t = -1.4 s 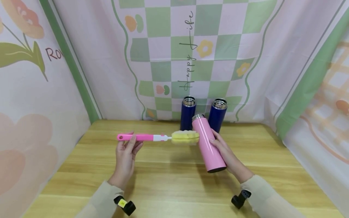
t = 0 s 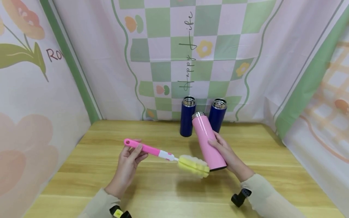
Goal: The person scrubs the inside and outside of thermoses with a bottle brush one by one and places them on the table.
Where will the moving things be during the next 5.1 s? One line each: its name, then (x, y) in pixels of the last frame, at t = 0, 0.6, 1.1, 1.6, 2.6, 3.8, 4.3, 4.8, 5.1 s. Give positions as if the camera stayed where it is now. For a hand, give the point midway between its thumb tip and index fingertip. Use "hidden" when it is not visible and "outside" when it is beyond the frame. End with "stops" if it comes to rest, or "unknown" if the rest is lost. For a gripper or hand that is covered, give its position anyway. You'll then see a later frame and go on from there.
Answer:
pink-handled bottle brush with yellow sponge: (165, 155) (162, 147) (157, 135) (152, 126) (157, 132) (165, 152) (164, 147) (158, 134) (156, 129)
left hand: (149, 143) (145, 136) (139, 128) (134, 125) (140, 130) (148, 139) (148, 135) (141, 128) (138, 126)

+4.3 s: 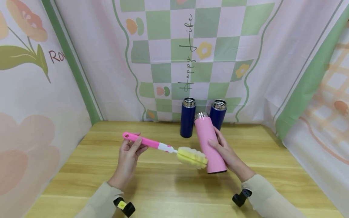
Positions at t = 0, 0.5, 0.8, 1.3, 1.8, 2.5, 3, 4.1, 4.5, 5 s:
pink-handled bottle brush with yellow sponge: (164, 147) (159, 135) (156, 130) (154, 128) (158, 133) (163, 145) (164, 155) (161, 139) (158, 131) (155, 128)
left hand: (148, 136) (141, 129) (138, 126) (137, 126) (142, 131) (146, 139) (147, 144) (144, 131) (141, 127) (138, 126)

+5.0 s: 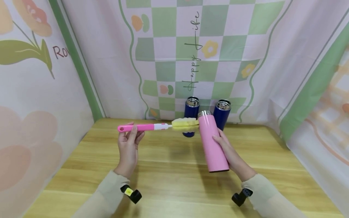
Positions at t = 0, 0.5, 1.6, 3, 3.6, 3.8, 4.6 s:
pink-handled bottle brush with yellow sponge: (158, 127) (163, 136) (165, 157) (174, 157) (175, 157) (176, 158) (185, 161)
pink thermos: (213, 142) (214, 139) (215, 134) (214, 133) (213, 134) (213, 134) (208, 135)
left hand: (142, 125) (146, 130) (150, 143) (159, 146) (160, 146) (161, 146) (171, 147)
right hand: (221, 130) (224, 129) (230, 122) (230, 123) (229, 123) (228, 124) (225, 123)

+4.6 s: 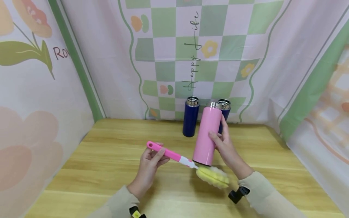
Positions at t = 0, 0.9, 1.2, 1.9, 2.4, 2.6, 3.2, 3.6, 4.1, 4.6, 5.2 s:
pink-handled bottle brush with yellow sponge: (185, 161) (168, 157) (161, 156) (138, 151) (130, 149) (130, 149) (132, 148) (134, 148) (134, 147) (137, 141) (136, 134)
pink thermos: (208, 134) (205, 134) (199, 133) (177, 129) (166, 120) (165, 117) stops
left hand: (171, 146) (154, 142) (146, 141) (125, 135) (117, 134) (117, 134) (118, 133) (120, 134) (122, 133) (126, 130) (135, 133)
right hand: (224, 123) (220, 123) (208, 127) (185, 128) (174, 118) (174, 115) (173, 115) (171, 114) (173, 113) (178, 115) (179, 120)

